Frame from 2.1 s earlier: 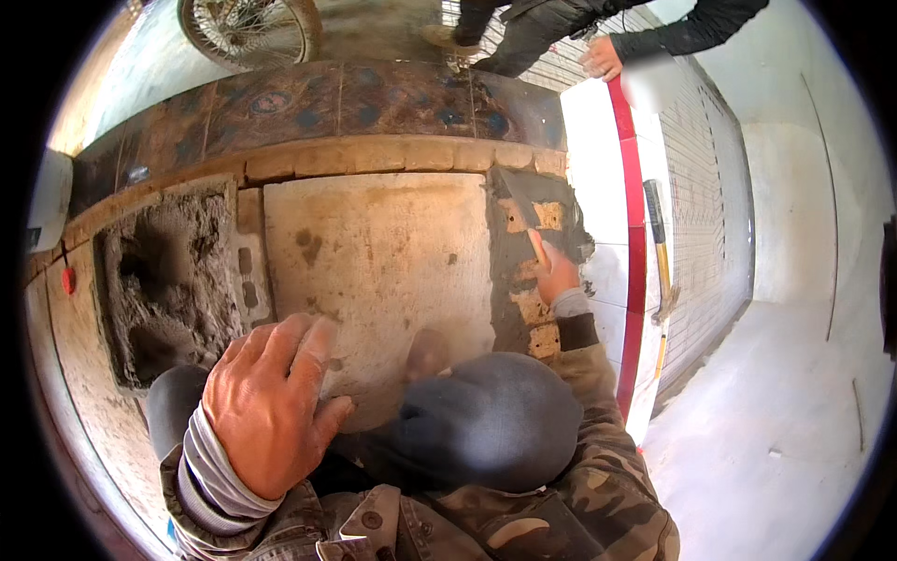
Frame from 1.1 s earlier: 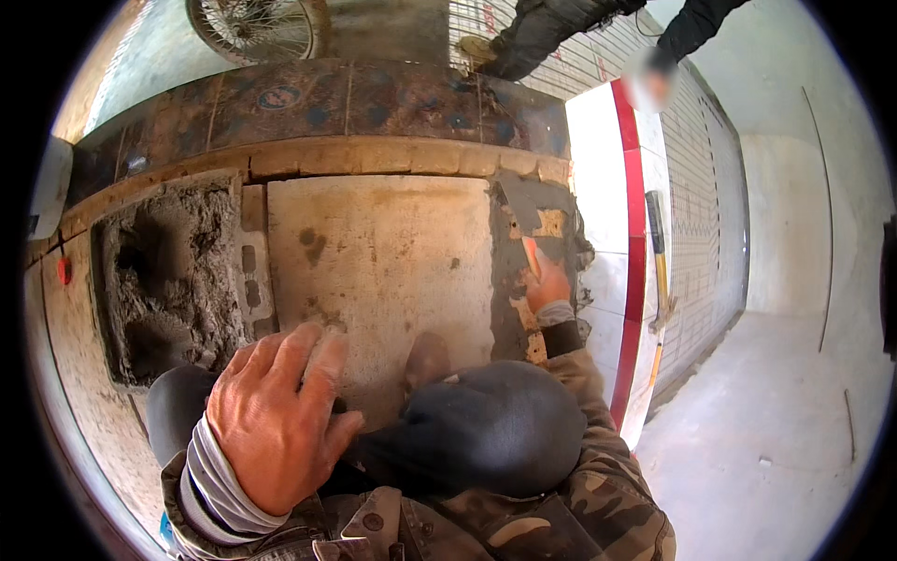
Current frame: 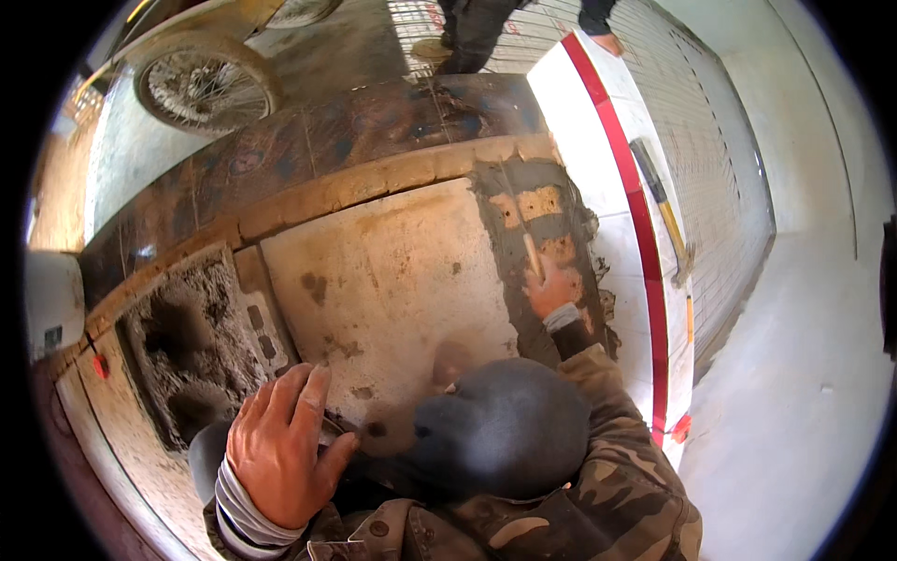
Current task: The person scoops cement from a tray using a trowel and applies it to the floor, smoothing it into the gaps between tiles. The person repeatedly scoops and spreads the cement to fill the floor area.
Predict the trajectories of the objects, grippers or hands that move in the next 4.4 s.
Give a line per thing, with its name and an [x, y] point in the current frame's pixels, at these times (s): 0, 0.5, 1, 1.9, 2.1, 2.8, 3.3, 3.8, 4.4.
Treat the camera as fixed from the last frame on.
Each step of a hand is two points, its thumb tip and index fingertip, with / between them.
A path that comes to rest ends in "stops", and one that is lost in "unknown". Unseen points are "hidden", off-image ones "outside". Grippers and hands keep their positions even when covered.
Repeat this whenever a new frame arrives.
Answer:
wooden-handled trowel: [524, 229] [520, 194] [571, 195] [582, 201] [589, 229] [542, 211] [508, 253] [548, 217] [551, 229]
left hand: [340, 444]/[317, 372] [324, 416]/[313, 353] [330, 419]/[320, 352] [330, 427]/[316, 356] [333, 424]/[323, 355] [344, 423]/[325, 352] [344, 429]/[325, 358] [334, 420]/[322, 354] [346, 428]/[326, 357]
right hand: [527, 270]/[534, 257] [530, 232]/[537, 230] [572, 227]/[580, 226] [569, 230]/[575, 242] [584, 250]/[589, 261] [549, 237]/[542, 260] [517, 282]/[525, 290] [556, 247]/[567, 251] [551, 260]/[559, 271]

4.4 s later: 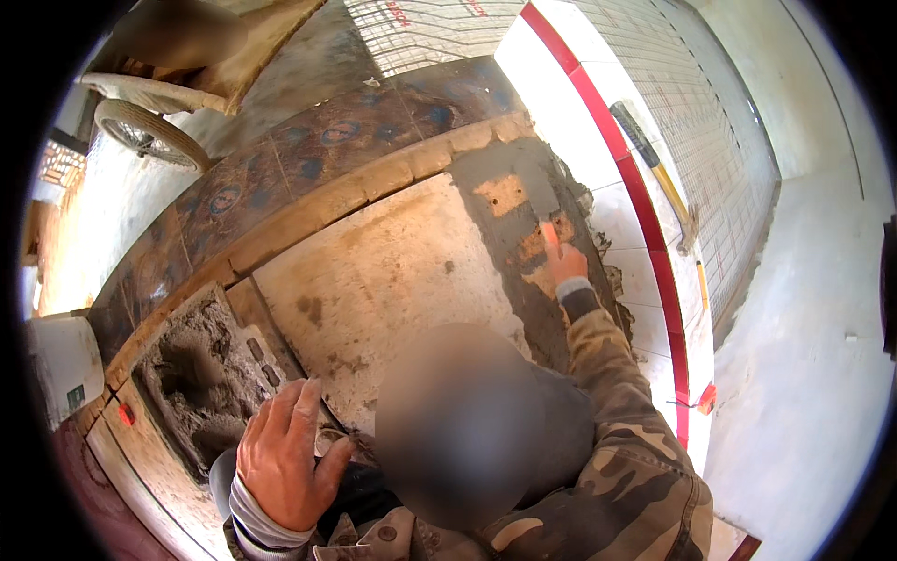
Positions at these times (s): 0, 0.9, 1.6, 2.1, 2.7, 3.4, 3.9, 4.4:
wooden-handled trowel: [544, 210] [488, 264] [452, 250] [355, 267] [388, 344] [343, 361] [217, 406] hidden
rectangular cement tray: [205, 379] [205, 379] [205, 379] [205, 379] [245, 371] [226, 394] [191, 480] [177, 488]
left hand: [342, 450]/[311, 386] [344, 458]/[316, 393] [273, 504]/[252, 468] [185, 560]/[189, 560] [167, 437]/[171, 439] [172, 455]/[182, 458] [179, 523]/[188, 526] outside
right hand: [548, 243]/[558, 253] [498, 304]/[510, 313] [454, 304]/[459, 311] [398, 285]/[414, 289] [420, 355]/[440, 345] [360, 387]/[389, 375] [227, 412]/[232, 387] [241, 358]/[238, 343]

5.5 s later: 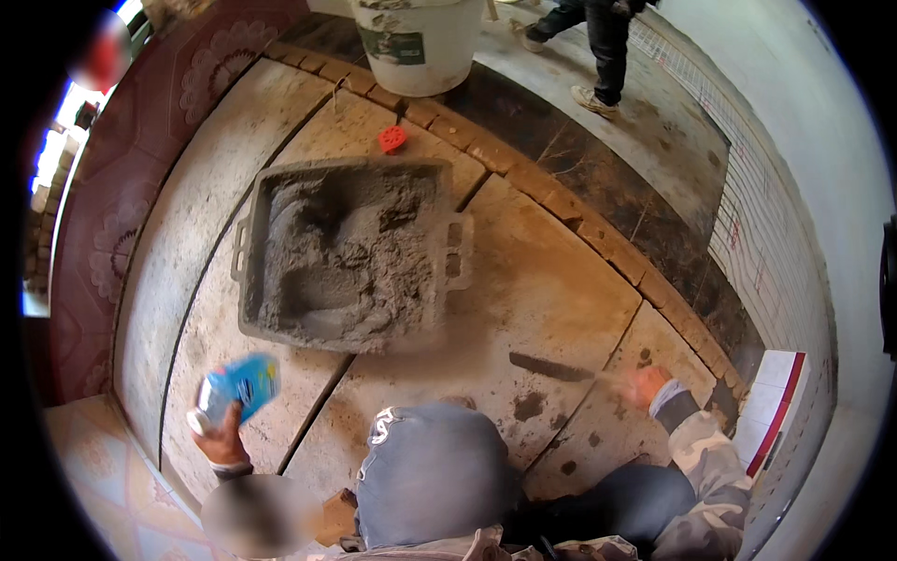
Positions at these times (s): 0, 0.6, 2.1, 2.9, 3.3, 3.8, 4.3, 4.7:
wooden-handled trowel: [577, 374] [586, 437] [595, 337] [616, 324] [468, 294] [418, 321] [349, 312] [382, 297]
blue plastic bottle: [238, 388] [550, 118] [543, 126] stops
loose orange brick: [335, 518] hidden [329, 518] [248, 364] [245, 336] [237, 349] [244, 336] [243, 359]
left hand: [232, 402]/[208, 379] [560, 115]/[538, 98] [357, 513]/[344, 491] [266, 374]/[223, 330] [276, 336]/[236, 309] [279, 340]/[239, 314] [277, 343]/[243, 312] [256, 342]/[224, 315]
right hand: [616, 392]/[629, 382] [611, 464]/[623, 465] [619, 367]/[626, 364] [638, 361]/[645, 363] [528, 316]/[533, 299] [448, 338]/[464, 328] [375, 318]/[408, 328] [423, 334]/[443, 356]

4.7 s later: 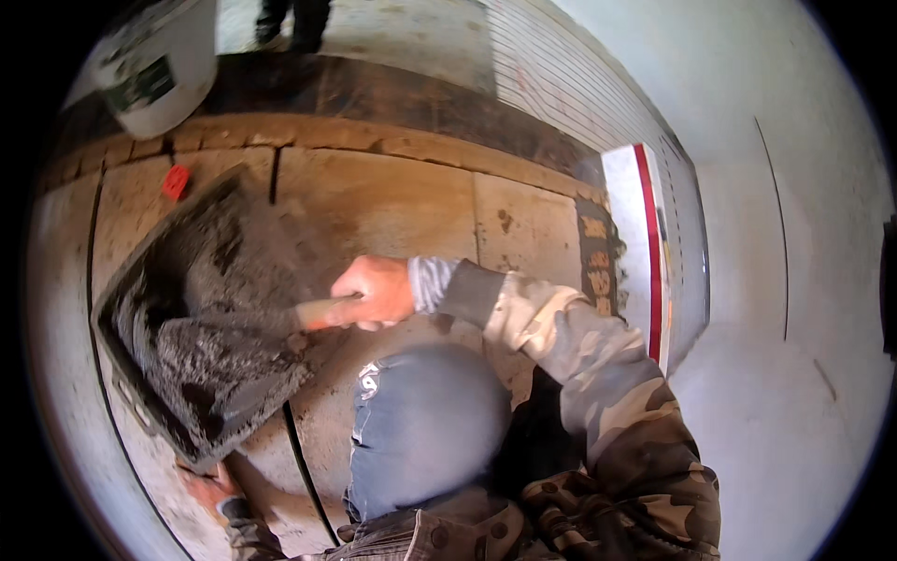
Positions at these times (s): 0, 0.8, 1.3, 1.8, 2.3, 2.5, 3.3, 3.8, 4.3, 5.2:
wooden-handled trowel: [273, 321] [525, 203] [577, 191] [540, 240] [580, 224] [588, 226] [577, 215] [569, 232] [528, 209] [579, 196]
left hand: [212, 458]/[174, 464] [193, 464]/[163, 478] unknown
right hand: [329, 321]/[355, 325] [558, 223]/[560, 229] [599, 196]/[605, 190] [557, 262]/[558, 258] [579, 244]/[581, 245] [581, 239]/[572, 248] [576, 227]/[564, 236] [573, 246]/[566, 266] [536, 229]/[528, 244] [588, 226]/[585, 225]

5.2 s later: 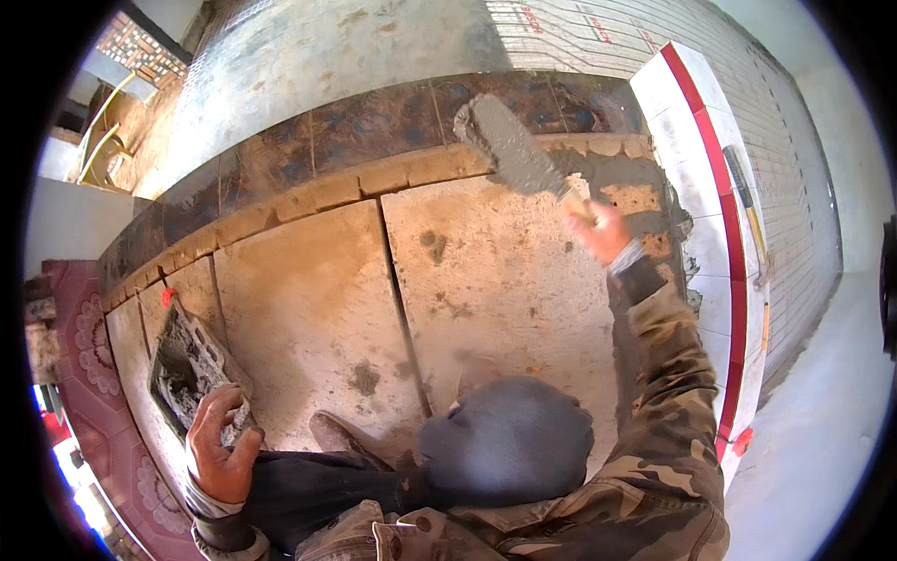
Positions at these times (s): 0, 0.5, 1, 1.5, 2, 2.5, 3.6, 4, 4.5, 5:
wooden-handled trowel: [540, 173] [530, 180] [521, 214] [550, 217] [503, 223] [519, 211] [588, 212] [436, 260] [235, 353] [248, 378]
left hand: [251, 439]/[235, 397] [255, 430]/[240, 390] [264, 419]/[252, 377] [259, 426]/[247, 383] [264, 413]/[252, 370] [270, 394]/[263, 359] [256, 432]/[251, 399] [313, 475]/[298, 480] [243, 556]/[231, 536] outside/[207, 554]
right hand: [563, 218]/[567, 214] [559, 212]/[573, 208] [535, 237]/[542, 262] [560, 240]/[567, 257] [519, 245]/[518, 274] [539, 246]/[550, 243] [577, 234]/[569, 254] [467, 295]/[477, 314] [244, 338]/[247, 319] [260, 375]/[261, 358]

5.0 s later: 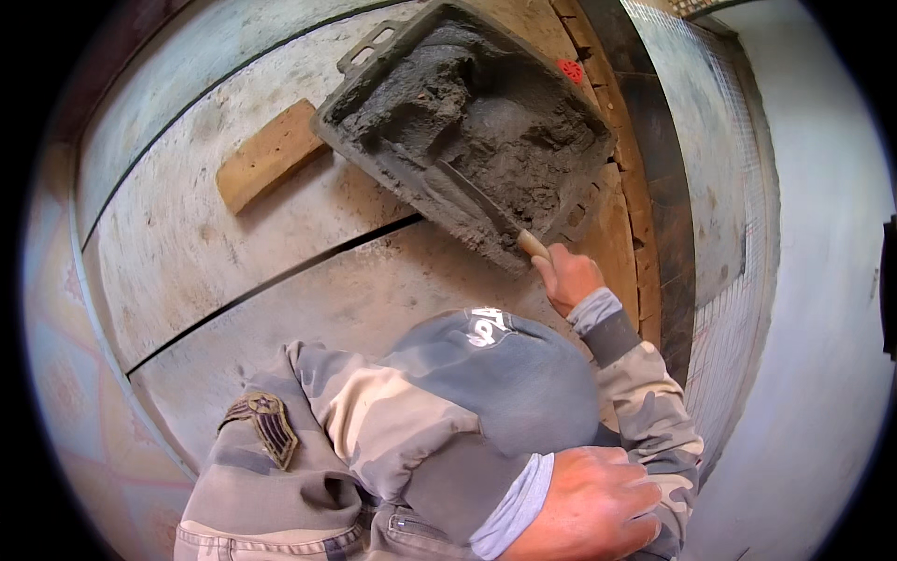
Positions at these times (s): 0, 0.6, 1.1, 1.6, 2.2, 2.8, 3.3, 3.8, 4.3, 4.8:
wooden-handled trowel: [502, 222] [481, 193] [589, 300] [649, 380] [601, 420] [602, 356] [641, 366] [637, 361] [613, 373] [630, 345]
left hand: [628, 557]/[625, 535] [625, 529]/[650, 498] [618, 499]/[635, 486] [659, 452]/[659, 445] [649, 458]/[637, 440] [631, 462]/[628, 450] [631, 495]/[623, 473] [581, 526]/[594, 493] [601, 476]/[608, 452] [603, 487]/[602, 453]
right hand: [533, 264]/[551, 264] [513, 223]/[525, 250] [595, 351]/[585, 354] [656, 407]/[663, 410] [586, 422]/[572, 421] [587, 369]/[571, 372] [629, 386]/[607, 389] [633, 382]/[638, 387] [597, 388]/[588, 393] [623, 371]/[627, 373]

